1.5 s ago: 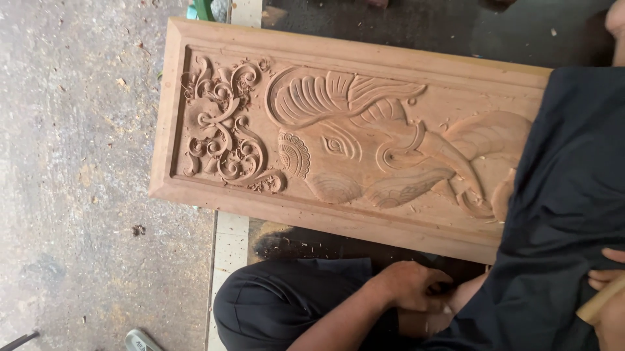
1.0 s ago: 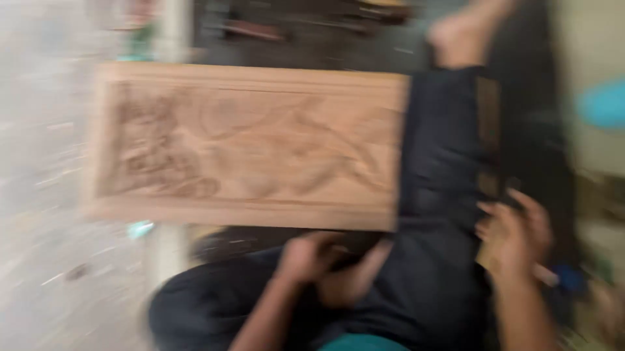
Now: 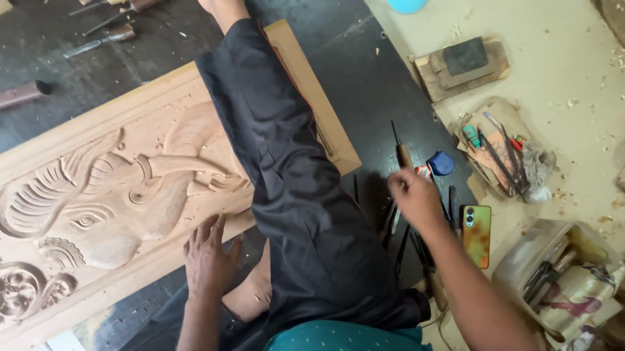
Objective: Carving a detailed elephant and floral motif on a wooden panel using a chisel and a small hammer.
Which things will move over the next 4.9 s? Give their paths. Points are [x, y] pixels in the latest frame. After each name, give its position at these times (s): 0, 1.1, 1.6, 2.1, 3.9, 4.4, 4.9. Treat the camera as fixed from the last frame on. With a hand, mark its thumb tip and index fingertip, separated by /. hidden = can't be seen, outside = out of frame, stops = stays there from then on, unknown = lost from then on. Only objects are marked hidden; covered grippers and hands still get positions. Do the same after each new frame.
narrow chisel with dark handle: [429, 273] [429, 273] [394, 238] hidden outside outside outside
left hand: [240, 238]/[221, 214] [169, 248]/[145, 245] [167, 257]/[131, 239] [197, 276]/[167, 259] [94, 261]/[84, 259] [123, 245]/[119, 244] [124, 242]/[118, 243]
right hand: [391, 181]/[393, 174] [435, 208]/[438, 207] [392, 240]/[398, 231] [259, 182]/[255, 175] unknown

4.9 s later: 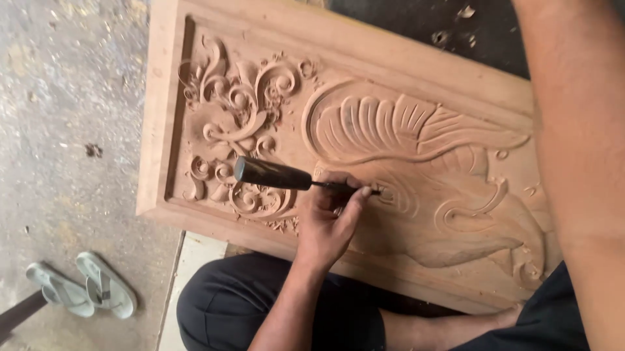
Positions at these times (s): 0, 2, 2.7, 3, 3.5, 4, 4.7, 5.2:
ball-peen hammer with reddish-brown handle: hidden [578, 318] [315, 300] [363, 329] [375, 331] [300, 277] [302, 261] [298, 253]
narrow chisel with dark handle: [308, 181] [303, 205] hidden hidden hidden hidden hidden hidden
left hand: [363, 192]/[354, 183] [350, 211]/[339, 202] [354, 217]/[351, 200] [349, 211]/[344, 198] [361, 215]/[352, 202] [369, 205]/[350, 180] [347, 211]/[341, 189] [368, 216]/[349, 192]
right hand: [461, 6]/outside [513, 339]/[519, 321] [322, 207]/[322, 177] [350, 226]/[340, 185] [345, 232]/[340, 196] [328, 225]/[311, 174] [312, 220]/[303, 181] [312, 211]/[307, 177]

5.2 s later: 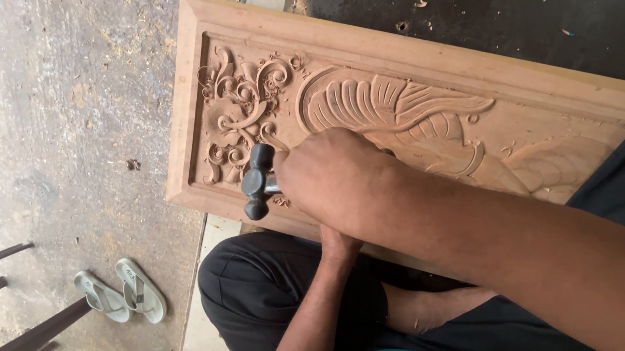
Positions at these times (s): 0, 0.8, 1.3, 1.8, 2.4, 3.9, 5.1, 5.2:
ball-peen hammer with reddish-brown handle: [270, 183] [272, 173] [275, 173] [277, 174] [279, 161] [292, 148] [313, 146] [309, 136]
left hand: [372, 204]/[352, 184] [366, 200]/[355, 184] [367, 202]/[356, 185] [365, 203]/[353, 184] [362, 204]/[361, 201] [365, 200]/[358, 194] [366, 199]/[359, 183] [365, 198]/[360, 184]
right hand: [309, 192]/[302, 164] [314, 188]/[309, 148] [320, 191]/[316, 151] [325, 192]/[315, 149] [333, 181]/[329, 145] [344, 171]/[338, 130] [354, 166]/[353, 129] [357, 164]/[356, 129]

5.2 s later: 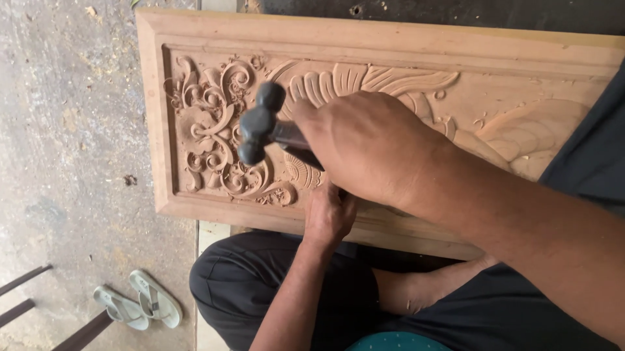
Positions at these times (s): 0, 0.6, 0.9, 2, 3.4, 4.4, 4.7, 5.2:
ball-peen hammer with reddish-brown handle: [283, 132] [307, 137] [308, 139] [313, 136] [348, 119] [371, 143] [383, 167] [412, 199]
narrow chisel with dark handle: [312, 161] [328, 163] [329, 164] [335, 166] [348, 164] [356, 173] [365, 186] [357, 233]
left hand: [355, 189]/[348, 175] [362, 190]/[354, 176] [362, 189]/[354, 175] [366, 191]/[359, 177] [369, 191]/[364, 179] [369, 199]/[369, 187] [372, 200]/[371, 185] [363, 213]/[367, 207]
right hand: [333, 155]/[329, 120] [344, 153]/[341, 120] [348, 153]/[342, 119] [355, 146]/[352, 119] [391, 145]/[390, 122] [405, 173]/[409, 148] [410, 193]/[418, 169] [431, 227]/[441, 199]

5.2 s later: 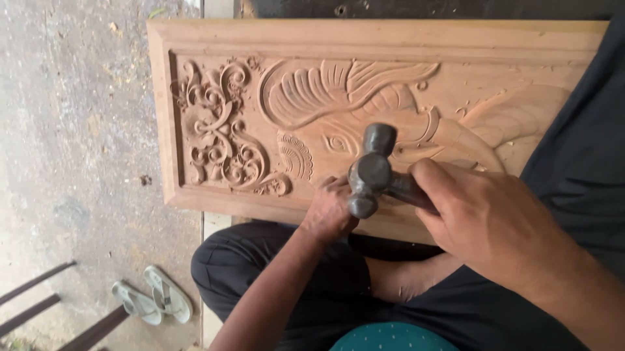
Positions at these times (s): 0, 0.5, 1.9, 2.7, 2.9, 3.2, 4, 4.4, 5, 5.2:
ball-peen hammer with reddish-brown handle: [398, 184] [494, 152] [534, 157] [567, 240] [570, 244] [569, 243] [523, 274] [555, 275] [546, 263] [538, 266]
narrow chisel with dark handle: [353, 224] [346, 271] [404, 235] [428, 230] [429, 229] [429, 228] [428, 221] [432, 220] [433, 210] [435, 212]
left hand: [361, 205]/[364, 200] [352, 246]/[363, 235] [404, 251]/[410, 226] [447, 254]/[446, 229] [448, 255]/[444, 233] [447, 252]/[446, 231] [450, 242]/[451, 218] [459, 239]/[453, 222] [462, 225]/[459, 210] [463, 225]/[457, 208]
right hand: [418, 210]/[425, 182] [467, 179]/[489, 174] [513, 183]/[530, 166] [544, 223]/[553, 230] [540, 231]/[548, 237] [536, 238]/[542, 245] [485, 284]/[492, 273] [495, 279]/[507, 272] [495, 267]/[507, 261] [492, 267]/[502, 264]

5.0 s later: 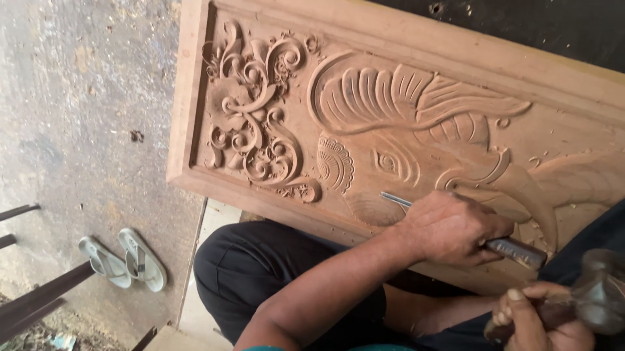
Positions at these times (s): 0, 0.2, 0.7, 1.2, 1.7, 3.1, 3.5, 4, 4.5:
ball-peen hammer with reddish-brown handle: [566, 307] [554, 306] [555, 308] [550, 299] [552, 294] [570, 296] [552, 290] [582, 293] [594, 291]
narrow chisel with dark handle: [469, 233] [470, 236] [471, 236] [469, 234] [472, 231] [473, 225] [472, 226] [475, 217] [476, 214]
left hand: [501, 258]/[499, 240] [502, 258]/[496, 237] [500, 257]/[494, 238] [501, 253]/[494, 233] [501, 251]/[499, 229] [504, 246]/[500, 225] [503, 247]/[500, 224] [507, 242]/[501, 221] [509, 236]/[501, 214]
right hand: [509, 297]/[524, 296] [503, 295]/[515, 295] [505, 295]/[515, 293] [501, 293]/[510, 291] [508, 289]/[521, 287] [516, 287]/[530, 289] [518, 286]/[533, 291] [536, 279]/[555, 285] [540, 278]/[555, 281]

